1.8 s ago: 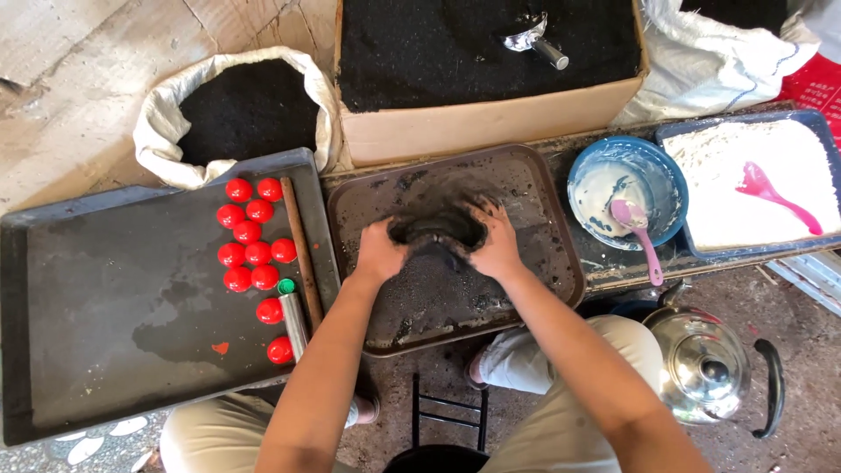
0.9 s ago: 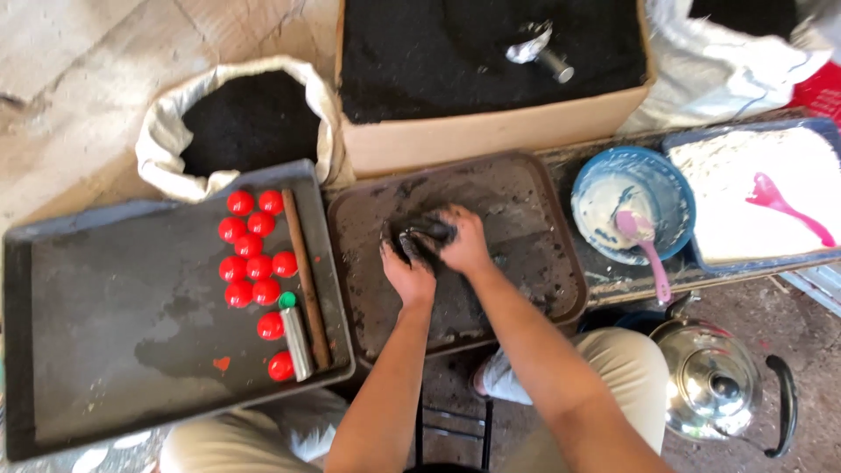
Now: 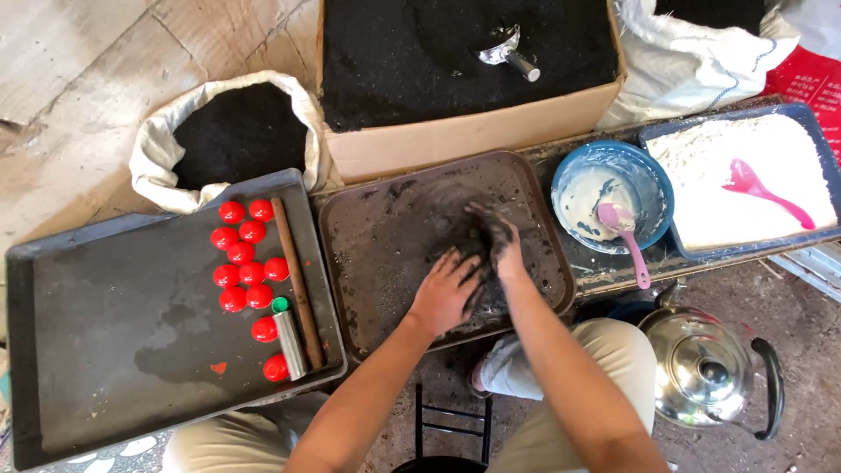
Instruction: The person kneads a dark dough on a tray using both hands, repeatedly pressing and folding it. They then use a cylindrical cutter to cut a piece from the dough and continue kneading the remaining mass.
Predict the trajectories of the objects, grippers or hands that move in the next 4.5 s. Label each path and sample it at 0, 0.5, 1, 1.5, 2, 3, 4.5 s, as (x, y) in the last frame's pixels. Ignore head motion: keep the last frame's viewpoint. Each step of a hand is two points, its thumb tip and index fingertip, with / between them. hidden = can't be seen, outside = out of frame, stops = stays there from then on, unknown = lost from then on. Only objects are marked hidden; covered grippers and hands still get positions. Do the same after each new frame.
dark dough lump: (472, 252) (429, 287) (479, 268) (421, 276) (419, 276) (441, 270) (408, 269)
left hand: (483, 287)/(483, 273) (412, 292)/(398, 274) (482, 266)/(473, 247) (406, 277)/(394, 254) (403, 266)/(412, 256) (420, 289)/(407, 266) (396, 284)/(391, 263)
right hand: (479, 214)/(466, 208) (418, 280)/(416, 265) (474, 257)/(469, 253) (431, 262)/(425, 243) (428, 266)/(417, 249) (453, 290)/(460, 245) (418, 282)/(403, 243)

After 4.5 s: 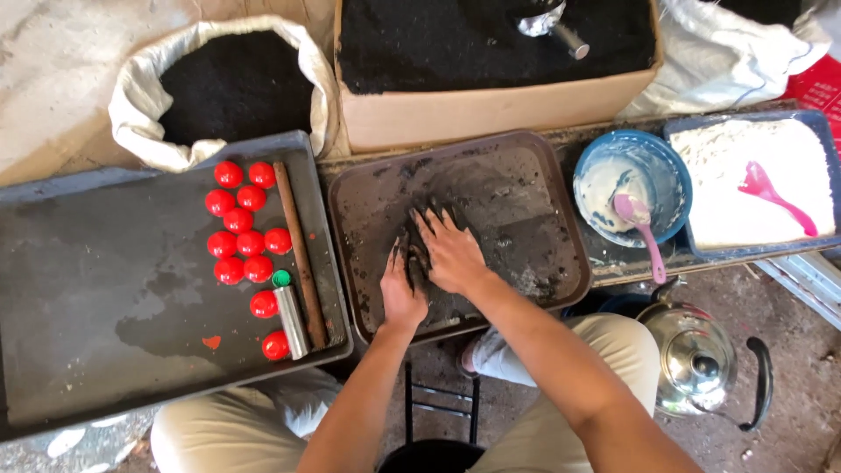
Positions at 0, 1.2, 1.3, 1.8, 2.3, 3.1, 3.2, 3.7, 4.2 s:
dark dough lump: (423, 247) (437, 256) (442, 259) (442, 253) (432, 247) (443, 261) (442, 258) (426, 249) (425, 242)
left hand: (412, 262)/(407, 240) (414, 261)/(410, 238) (414, 259)/(410, 238) (421, 251)/(414, 234) (420, 254)/(413, 236) (416, 239)/(409, 234) (419, 243)/(405, 235) stops
right hand: (431, 261)/(417, 219) (427, 263)/(434, 235) (450, 293)/(449, 252) (446, 278)/(455, 226) (427, 253)/(432, 217) (449, 283)/(449, 263) (454, 269)/(456, 245) (421, 248)/(423, 230) (423, 227)/(437, 236)

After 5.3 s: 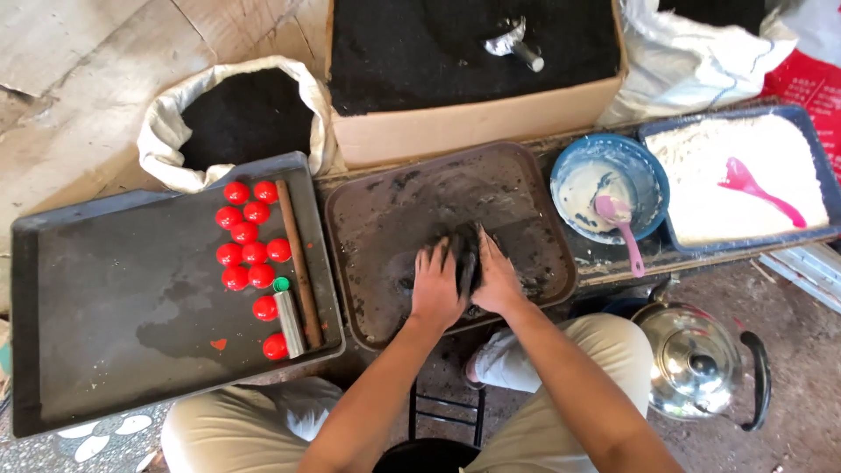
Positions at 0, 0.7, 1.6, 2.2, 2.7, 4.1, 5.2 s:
dark dough lump: (459, 263) (442, 254) (446, 244) (449, 243) (439, 237) (480, 237) (459, 268)
left hand: (464, 284)/(452, 248) (433, 253)/(405, 239) (426, 252)/(413, 227) (447, 287)/(423, 232) (432, 260)/(395, 218) (493, 268)/(461, 218) (447, 313)/(431, 265)
right hand: (474, 292)/(477, 226) (461, 272)/(463, 231) (482, 268)/(460, 233) (481, 268)/(469, 235) (482, 274)/(460, 207) (487, 241)/(492, 235) (458, 243)/(469, 211)

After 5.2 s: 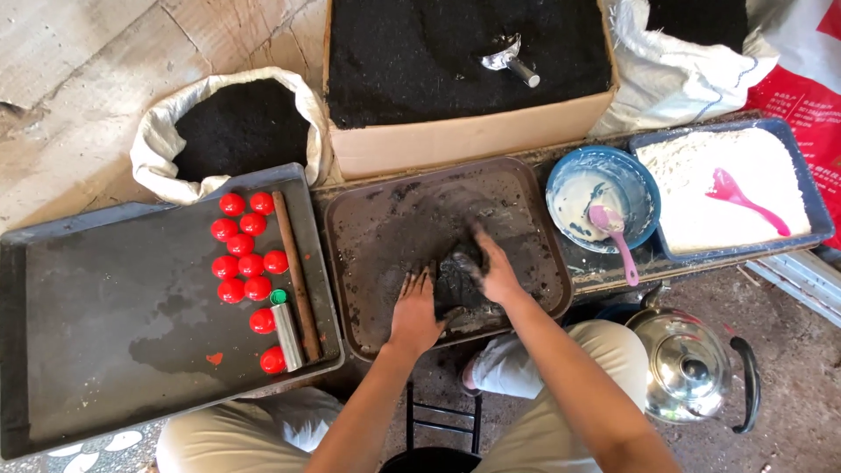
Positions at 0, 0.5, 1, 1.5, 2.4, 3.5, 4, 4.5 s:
dark dough lump: (457, 279) (457, 282) (477, 259) (433, 275) (435, 277) (432, 268) (439, 265) (439, 266)
left hand: (445, 323)/(429, 275) (449, 315)/(433, 277) (458, 285)/(461, 261) (412, 265)/(422, 263) (406, 297)/(390, 268) (401, 263)/(413, 262) (394, 260)/(406, 247) (387, 259)/(402, 244)
right hand: (457, 254)/(467, 222) (441, 298)/(456, 254) (464, 255)/(479, 239) (447, 261)/(448, 251) (468, 270)/(475, 269) (433, 301)/(437, 242) (554, 225)/(537, 217) (560, 223)/(542, 214)

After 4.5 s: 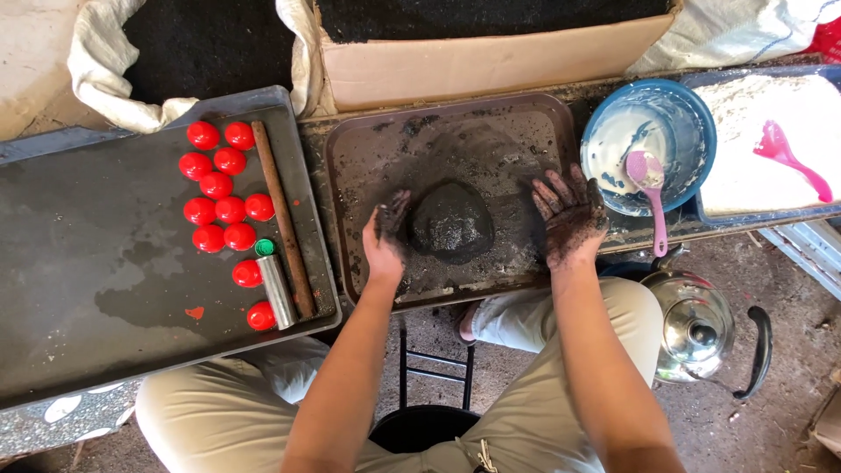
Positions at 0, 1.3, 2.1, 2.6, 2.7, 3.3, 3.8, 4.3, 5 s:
left hand: (390, 213)/(407, 195) (352, 189)/(369, 174) (428, 246)/(413, 205) (419, 259)/(413, 219) (417, 259)/(414, 218) (420, 285)/(425, 240) (419, 277)/(418, 240) (437, 268)/(433, 220) (425, 256)/(426, 218)
right hand: (595, 180)/(571, 167) (586, 178)/(576, 166) (474, 258)/(470, 206) (493, 272)/(477, 216) (492, 273)/(476, 216) (498, 274)/(463, 229) (496, 285)/(480, 233) (491, 271)/(470, 206) (486, 266)/(478, 212)

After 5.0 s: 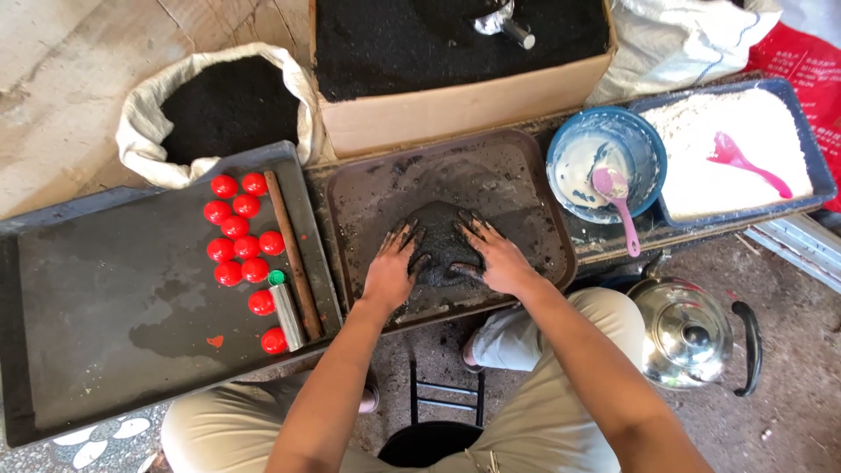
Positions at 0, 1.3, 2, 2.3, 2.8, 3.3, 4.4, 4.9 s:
left hand: (419, 268)/(418, 234) (386, 224)/(391, 212) (415, 236)/(395, 229) (411, 236)/(403, 221) (406, 256)/(391, 211) (416, 290)/(413, 219) (379, 252)/(378, 240) (382, 289)/(374, 266)
right hand: (477, 274)/(464, 226) (511, 209)/(502, 193) (440, 264)/(477, 218) (439, 252)/(474, 207) (473, 249)/(485, 200) (494, 249)/(451, 207) (520, 229)/(517, 222) (506, 257)/(506, 243)

